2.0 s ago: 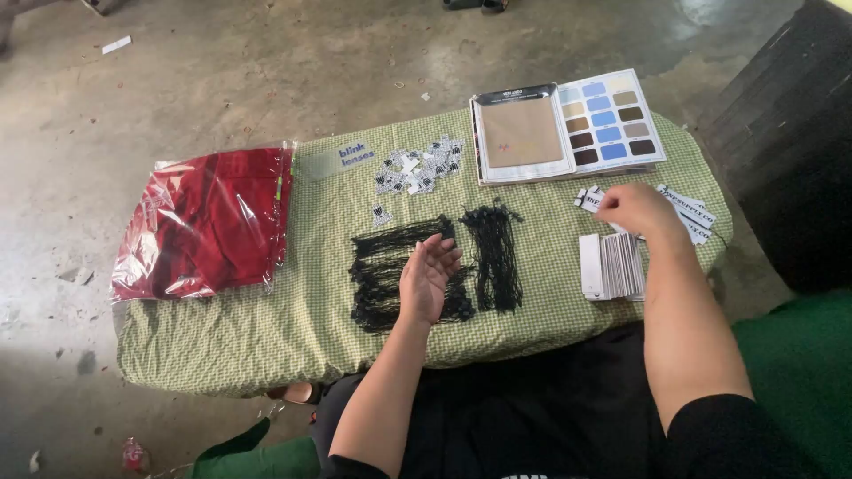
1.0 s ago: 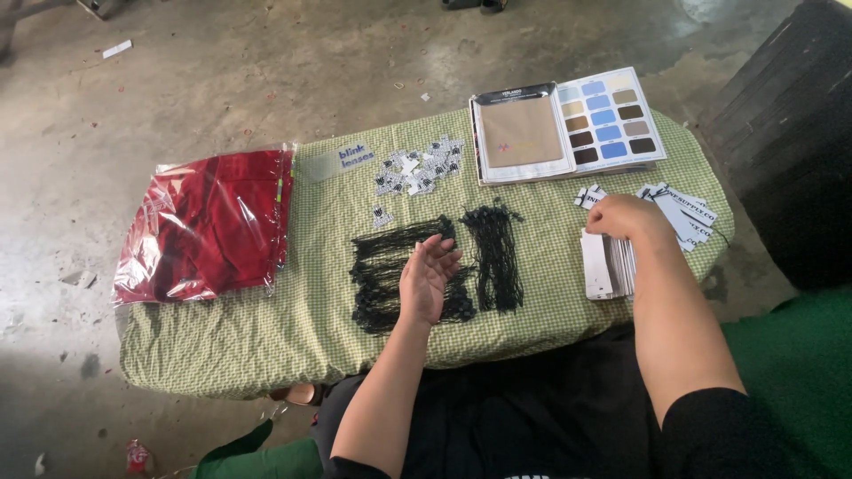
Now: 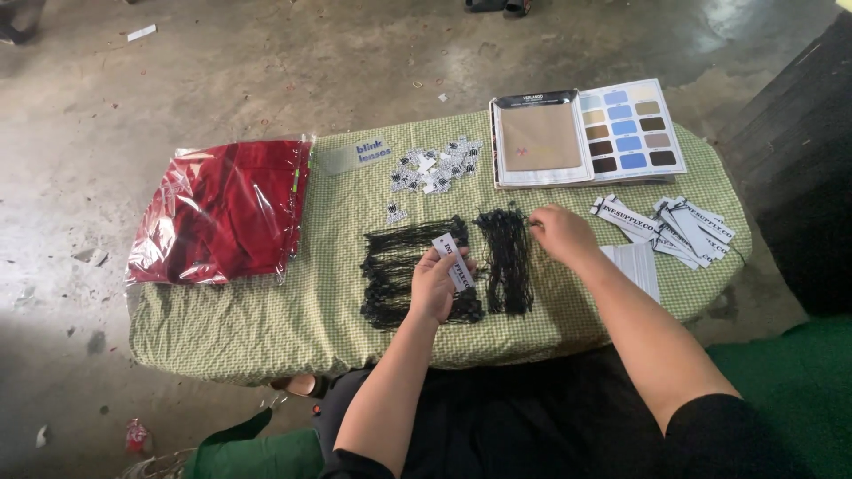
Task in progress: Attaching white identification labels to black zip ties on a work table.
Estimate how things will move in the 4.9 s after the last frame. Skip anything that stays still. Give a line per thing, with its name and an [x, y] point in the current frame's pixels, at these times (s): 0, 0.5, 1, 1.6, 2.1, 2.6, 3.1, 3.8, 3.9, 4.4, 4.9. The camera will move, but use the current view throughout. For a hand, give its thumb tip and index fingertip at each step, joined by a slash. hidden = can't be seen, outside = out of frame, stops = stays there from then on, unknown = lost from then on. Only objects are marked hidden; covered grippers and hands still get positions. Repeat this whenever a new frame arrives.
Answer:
white printed label tag: [454, 261] [460, 267] [485, 283] [482, 288] [473, 277] [478, 283] [463, 262] [470, 264] [471, 265] stops
black string tie: hidden hidden hidden [523, 235] [537, 234] [497, 263] [482, 247] [480, 253] stops
left hand: [453, 255]/[453, 243] [458, 256]/[464, 249] [488, 270]/[492, 266] [492, 282]/[488, 279] [480, 267]/[478, 265] [480, 268]/[482, 268] [466, 255]/[465, 253] [470, 260]/[462, 251] [474, 260]/[464, 251] [474, 265]/[465, 250] [478, 267]/[468, 250]
right hand: [533, 230]/[531, 225] [537, 237]/[556, 247] [508, 309]/[509, 308] [519, 240]/[515, 237] [553, 230]/[547, 235] [498, 283]/[470, 264] [486, 244]/[482, 249] [487, 256]/[489, 267] [487, 255]/[490, 267] [490, 249]/[486, 256] [489, 253]/[491, 263]

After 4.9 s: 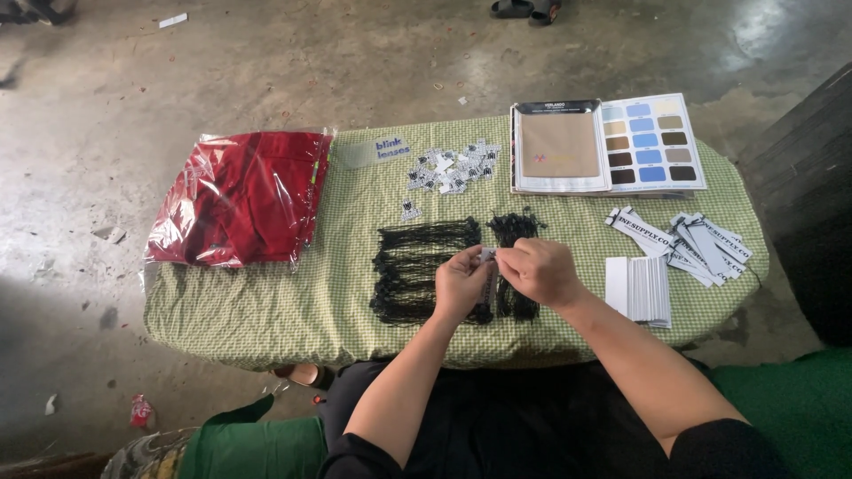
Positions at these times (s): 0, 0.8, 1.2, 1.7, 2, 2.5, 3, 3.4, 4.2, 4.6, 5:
white printed label tag: [487, 270] [499, 283] [503, 287] [519, 286] [521, 290] [508, 282] [493, 251] [493, 257] [486, 274] [493, 264] [494, 277]
black string tie: [493, 254] [487, 255] [492, 261] [479, 268] [475, 267] [499, 271] [476, 244] [470, 244] [475, 246] [476, 242] [480, 252]
left hand: [490, 268]/[481, 250] [490, 262]/[497, 259] [485, 266]/[490, 268] [427, 238]/[428, 240] [419, 233]/[420, 235] [500, 283]/[502, 282] [479, 251]/[486, 257] [471, 245]/[477, 242] [478, 248]/[479, 252] [471, 249]/[474, 248] [479, 258]/[484, 246]
right hand: [502, 253]/[504, 264] [496, 257]/[498, 263] [493, 256]/[494, 264] [497, 264]/[506, 276] [504, 270]/[503, 268] [504, 278]/[494, 266] [496, 263]/[488, 234] [497, 254]/[476, 248] [494, 257]/[483, 255] [492, 262]/[484, 259] [488, 268]/[485, 268]

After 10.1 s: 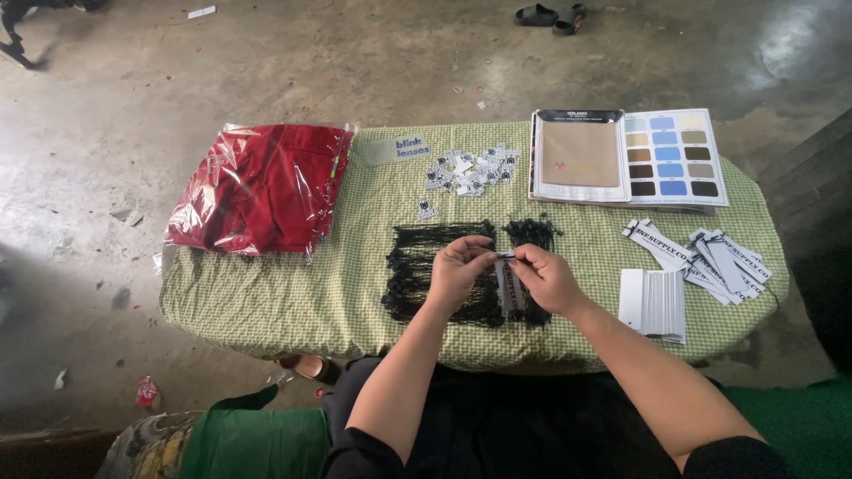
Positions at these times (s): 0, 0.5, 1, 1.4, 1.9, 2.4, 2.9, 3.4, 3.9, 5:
white printed label tag: [509, 283] [508, 288] [492, 298] [492, 296] [498, 276] [500, 280] [498, 283] [495, 285] [492, 288] [639, 230]
black string tie: [505, 257] [503, 262] [505, 272] [504, 270] [502, 264] [502, 265] [501, 265] [506, 265] [501, 257] [619, 216]
left hand: [494, 255]/[489, 242] [498, 267]/[497, 252] [501, 270]/[496, 252] [507, 274]/[501, 260] [510, 279]/[500, 255] [507, 273]/[501, 257] [503, 271]/[503, 259] [506, 272]/[507, 261] [503, 263]/[496, 257] [463, 247]/[464, 239]
right hand: [516, 260]/[513, 270] [504, 266]/[509, 281] [500, 282]/[509, 288] [506, 276]/[506, 285] [508, 262]/[505, 278] [509, 264]/[508, 279] [508, 264]/[509, 261] [512, 263]/[512, 263] [516, 257]/[515, 261] [644, 237]/[640, 225]

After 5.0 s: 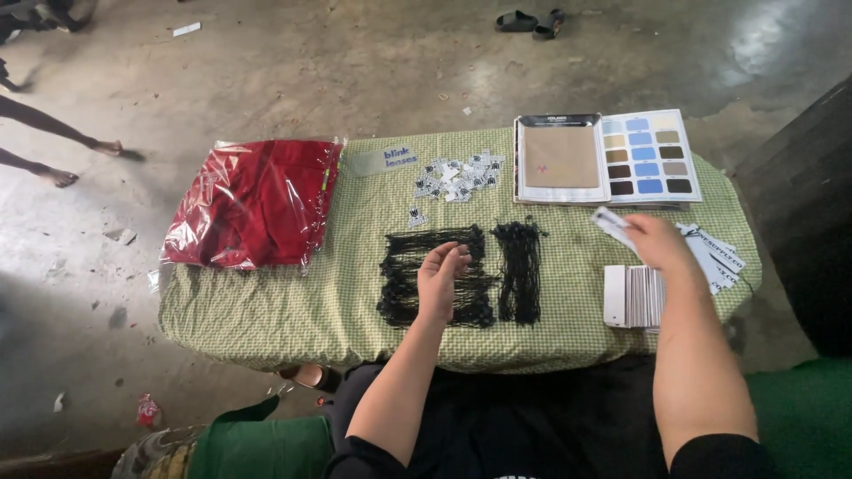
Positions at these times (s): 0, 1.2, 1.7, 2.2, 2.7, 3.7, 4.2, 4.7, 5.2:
white printed label tag: [616, 229] [646, 234] stops
black string tie: [600, 216] [628, 223] stops
white printed label tag: [614, 295] [616, 301] [621, 299] [626, 285] [527, 263] [484, 270] [465, 255] [473, 255] [477, 256]
left hand: [453, 252]/[455, 244] [445, 268]/[442, 262] [491, 287]/[492, 283] [496, 255]/[492, 268] [495, 250]/[500, 249] [475, 254]/[482, 265] [456, 245]/[465, 246] [465, 246]/[473, 248] [474, 251]/[478, 259]
right hand: [624, 235]/[620, 223] [610, 285]/[623, 267] [629, 265]/[628, 264] [634, 252]/[632, 250] [550, 249]/[545, 237] [493, 299]/[491, 294] [524, 292]/[517, 287] [500, 285]/[485, 251] [515, 276]/[514, 279]

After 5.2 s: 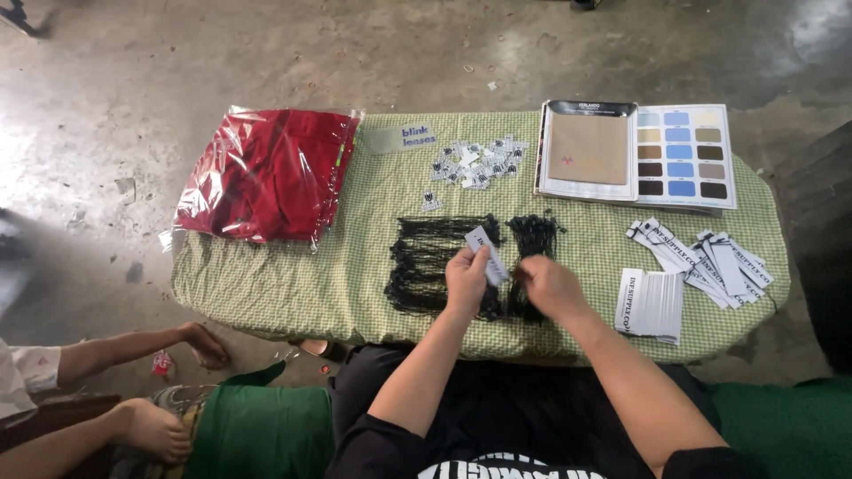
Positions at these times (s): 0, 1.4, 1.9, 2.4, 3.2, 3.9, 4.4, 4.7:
white printed label tag: [487, 255] [514, 291] [514, 291] [515, 295] [510, 304] [487, 283] [494, 290] [496, 294]
black string tie: [518, 275] [514, 267] [514, 267] [508, 273] [515, 273] [537, 246] [502, 270] [504, 273]
left hand: [484, 248]/[488, 256] [507, 280]/[514, 280] [511, 281]/[519, 278] [510, 285]/[520, 280] [513, 283]/[522, 279] [486, 267]/[496, 264] [498, 273]/[508, 275] [500, 275]/[509, 280]
right hand: [524, 278]/[523, 280] [520, 267]/[519, 268] [520, 267]/[520, 268] [515, 274]/[512, 272] [517, 269]/[516, 270] [576, 237]/[582, 240] [514, 274]/[512, 244] [507, 282]/[504, 270]

